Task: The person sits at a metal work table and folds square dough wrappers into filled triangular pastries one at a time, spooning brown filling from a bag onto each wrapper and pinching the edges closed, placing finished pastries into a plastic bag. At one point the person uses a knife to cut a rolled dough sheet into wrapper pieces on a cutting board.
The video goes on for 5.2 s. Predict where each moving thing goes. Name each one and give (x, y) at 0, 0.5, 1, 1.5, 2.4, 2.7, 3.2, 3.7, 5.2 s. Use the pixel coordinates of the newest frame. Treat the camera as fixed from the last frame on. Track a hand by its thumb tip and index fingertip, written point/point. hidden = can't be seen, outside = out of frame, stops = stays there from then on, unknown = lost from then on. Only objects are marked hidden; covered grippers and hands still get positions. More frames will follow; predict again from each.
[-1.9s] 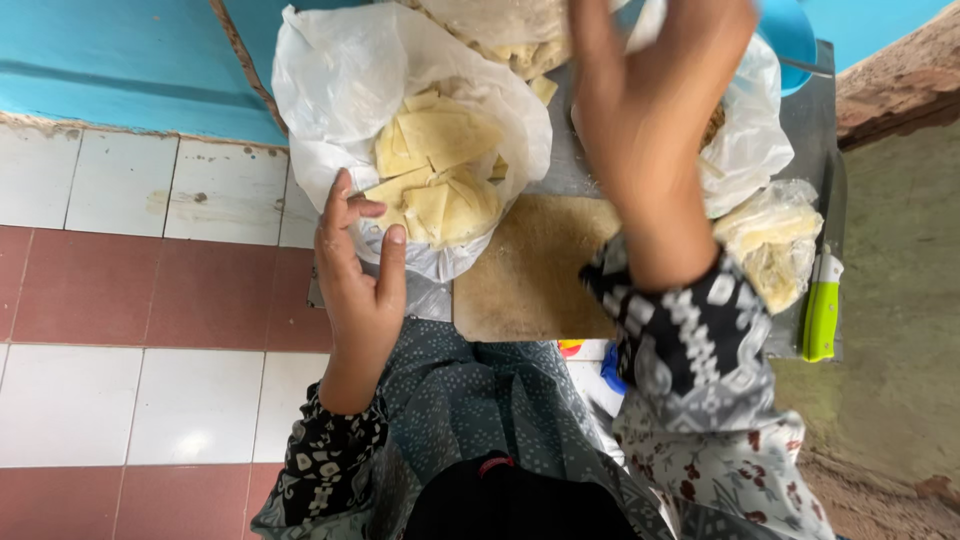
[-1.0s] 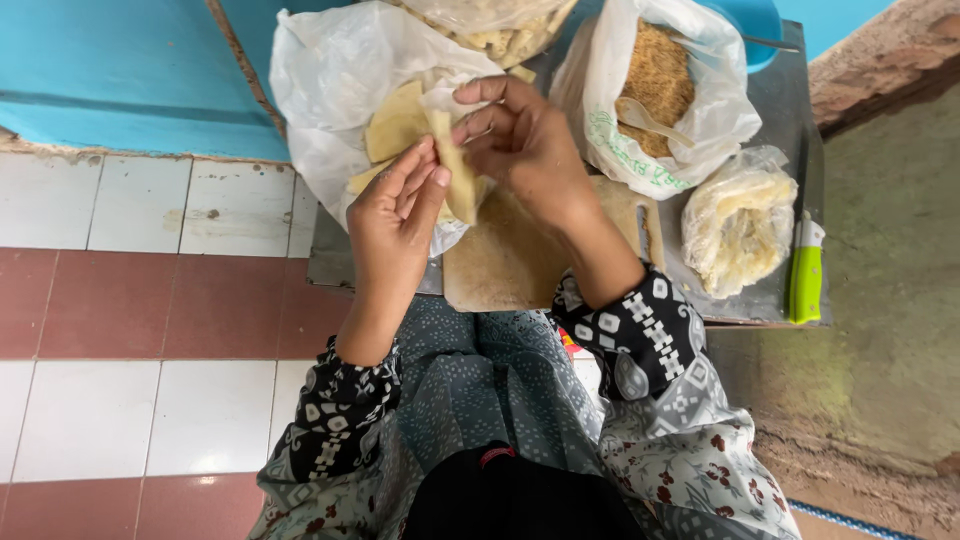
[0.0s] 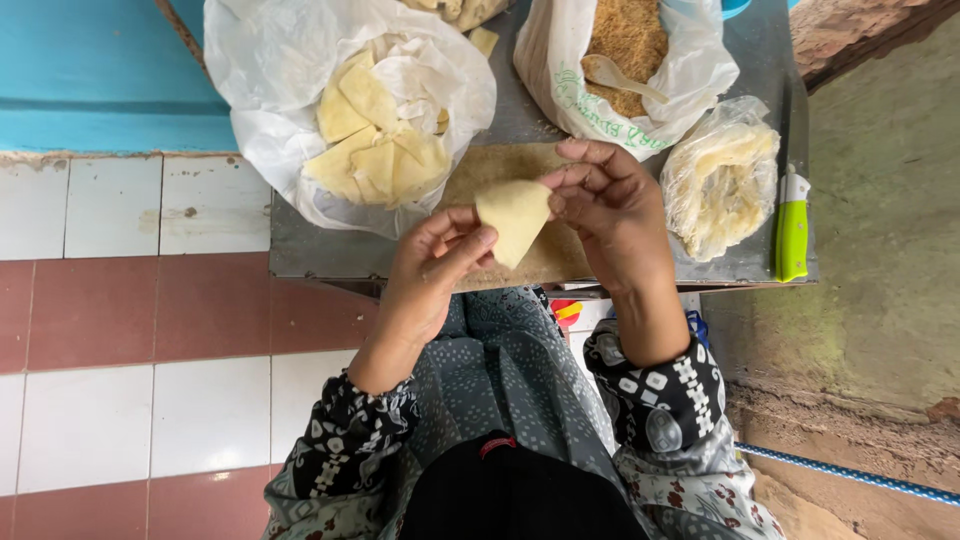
pale dough wrapper: (513, 219) (495, 220) (537, 225) (562, 245) (511, 229) stops
pale dough wrapper: (510, 222) (490, 217) (441, 200) (369, 96) stops
left hand: (487, 231)/(492, 216) (508, 252)/(505, 235) (397, 193)/(407, 189) (529, 239)/(523, 167) (466, 237)/(446, 207) (483, 229)/(473, 224) (486, 247)/(459, 230) (488, 241)/(475, 236) (478, 237)/(467, 207)
right hand: (557, 197)/(565, 146) (525, 243)/(541, 200) (579, 220)/(590, 187) (574, 233)/(575, 166) (710, 223)/(693, 195) (726, 220)/(697, 205) (547, 237)/(510, 201) (563, 215)/(531, 170) (622, 65)/(655, 14)

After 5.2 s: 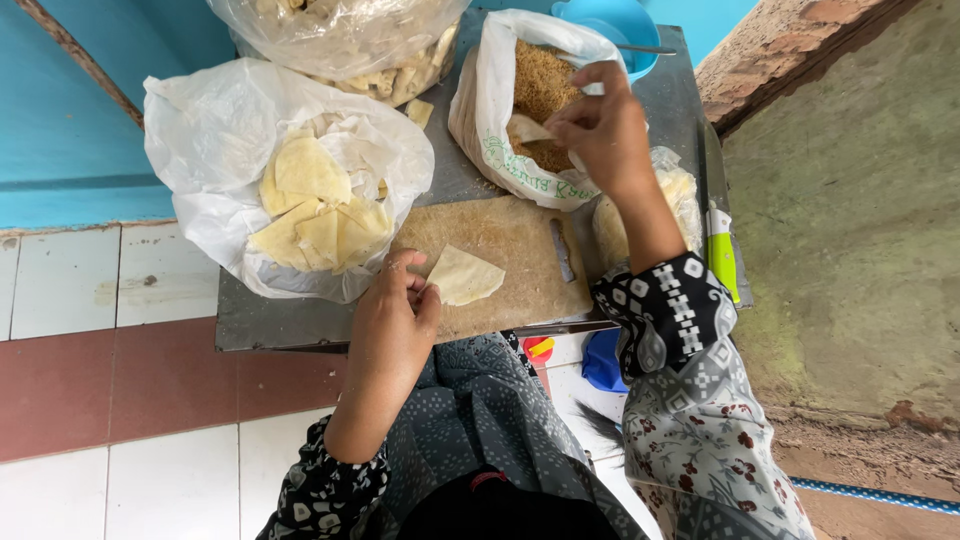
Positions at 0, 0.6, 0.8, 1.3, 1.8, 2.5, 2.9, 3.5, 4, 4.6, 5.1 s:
small cream plastic spoon: (543, 132) (569, 139) (575, 139) (587, 141) (560, 202) (491, 282) (488, 283) (568, 134) stops
left hand: (433, 288)/(420, 260) (434, 292)/(417, 258) (434, 290)/(418, 257) (431, 289)/(417, 258) (430, 280)/(417, 251) (445, 279)/(424, 249) (447, 280)/(427, 244) (456, 272)/(446, 223) (445, 285)/(420, 286) (444, 286)/(429, 282) (458, 289)/(453, 255)
right hand: (553, 121)/(575, 77) (595, 130)/(625, 94) (602, 127)/(631, 91) (618, 130)/(651, 97) (604, 192)/(634, 157) (527, 313)/(523, 304) (524, 326)/(520, 323) (605, 133)/(643, 73) (505, 278)/(517, 202) (506, 273)/(529, 190) (488, 271)/(508, 192)

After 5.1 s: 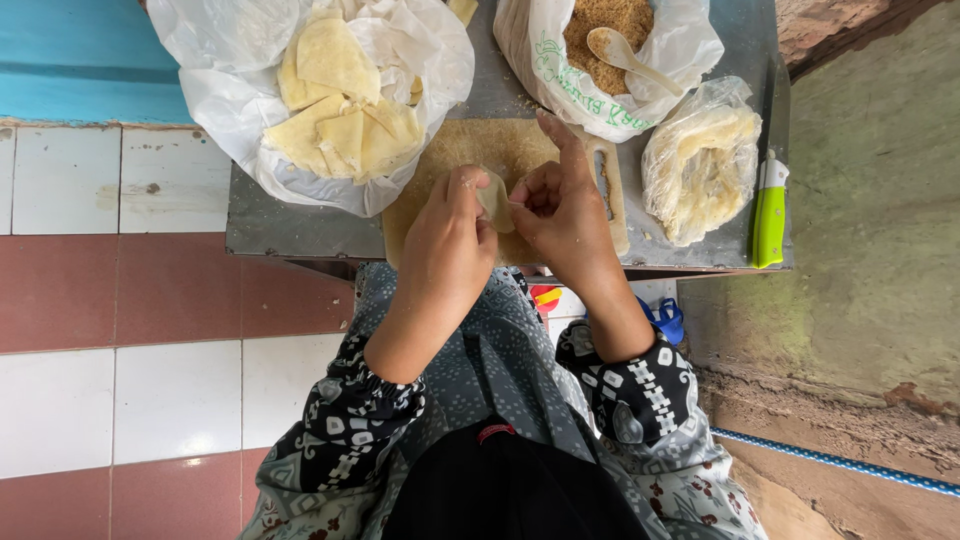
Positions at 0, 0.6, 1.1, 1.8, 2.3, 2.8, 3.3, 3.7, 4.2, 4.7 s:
left hand: (482, 222)/(482, 183) (477, 214)/(464, 201) (458, 237)/(465, 204) (459, 248)/(471, 220) (482, 251)/(469, 219) (483, 246)/(477, 218) (480, 246)/(484, 218) (493, 239)/(481, 219) (486, 201)/(474, 198) (482, 227)/(472, 214)
right hand: (515, 207)/(547, 121) (508, 211)/(537, 130) (506, 234)/(539, 144) (508, 236)/(564, 156) (520, 221)/(570, 147) (513, 230)/(543, 160) (534, 231)/(543, 156) (509, 221)/(543, 122) (499, 211)/(530, 102) (509, 224)/(516, 129)

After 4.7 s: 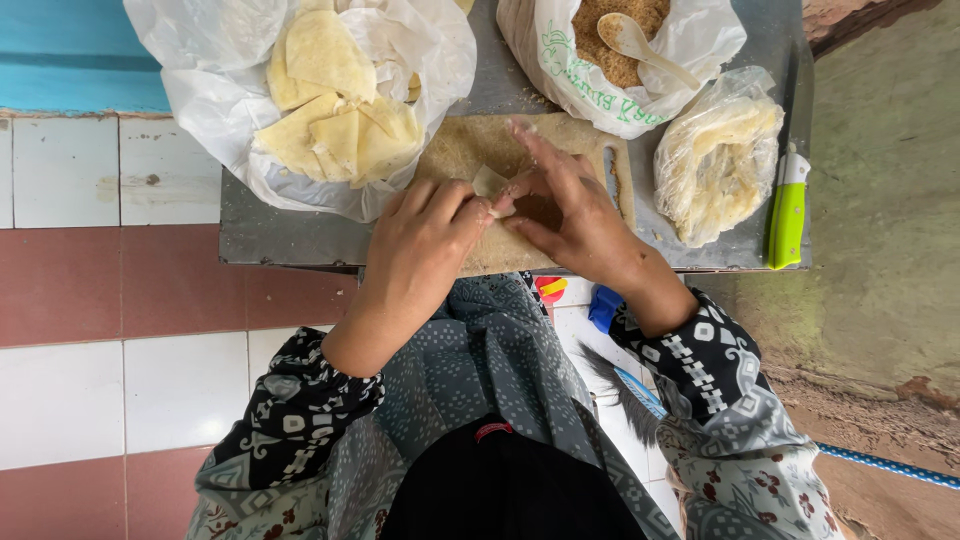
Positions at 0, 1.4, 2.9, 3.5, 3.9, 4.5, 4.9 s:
pale dough wrapper: hidden hidden hidden hidden hidden (383, 53) (452, 168)
pale dough wrapper: (329, 56) (329, 56) (329, 56) (329, 56) (329, 56) (368, 52) (444, 172)
left hand: (486, 226)/(476, 213) (487, 207)/(484, 166) (457, 256)/(461, 159) (719, 455)/(859, 365) (423, 243)/(416, 215) (351, 92)/(330, 50) (436, 169)/(441, 125)
right hand: (515, 223)/(522, 127) (501, 202)/(509, 118) (500, 172)/(497, 78) unknown

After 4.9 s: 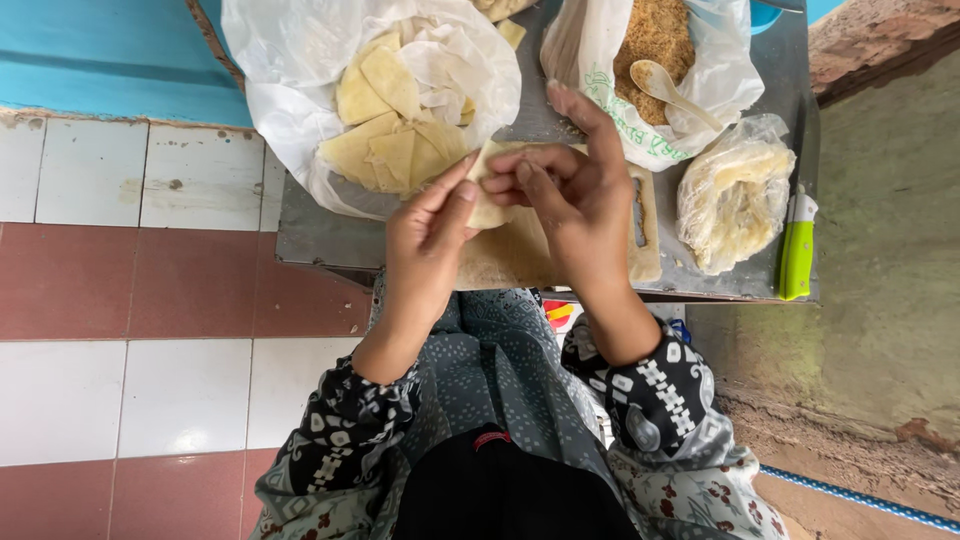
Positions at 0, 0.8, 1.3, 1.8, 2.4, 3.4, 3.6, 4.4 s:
pale dough wrapper: (489, 187) (568, 197) (514, 221) (514, 221) (537, 232) (531, 213) (531, 219) (514, 189)
pale dough wrapper: (486, 191) (435, 160) (432, 143) (428, 124) stops
left hand: (474, 188)/(480, 148) (396, 160)/(415, 131) (465, 192)/(472, 153) (559, 218)/(553, 204) (511, 228)/(505, 206) (521, 182)/(517, 155) (509, 190)/(502, 173) (504, 153)/(505, 123)
right hand: (521, 168)/(554, 94) (606, 191)/(642, 143) (569, 283)/(566, 233) (703, 214)/(696, 186) (712, 242)/(693, 233) (622, 221)/(591, 201) (621, 229)/(591, 204) (559, 219)/(591, 171)

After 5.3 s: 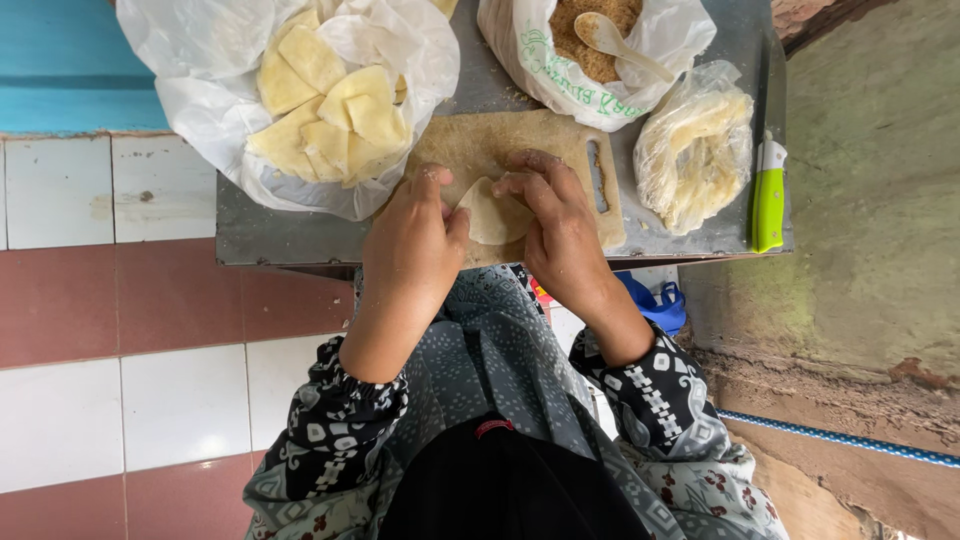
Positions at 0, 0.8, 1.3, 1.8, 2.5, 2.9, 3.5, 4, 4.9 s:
small cream plastic spoon: (617, 45) (617, 45) (606, 50) (572, 29) (615, 39) (629, 28) (632, 46) (529, 207) (616, 26)
left hand: (464, 211)/(445, 179) (467, 215)/(452, 214) (454, 226)/(448, 200) (455, 227)/(449, 195) (452, 222)/(447, 185) (451, 222)/(446, 184) (454, 222)/(447, 182) (458, 218)/(448, 177) (482, 215)/(467, 155)
right hand: (539, 216)/(502, 187) (529, 218)/(497, 163) (639, 62)/(652, 13) (592, 5)/outside (649, 28)/outside (659, 7)/outside (673, 41)/outside (567, 202)/(601, 172) (664, 33)/outside

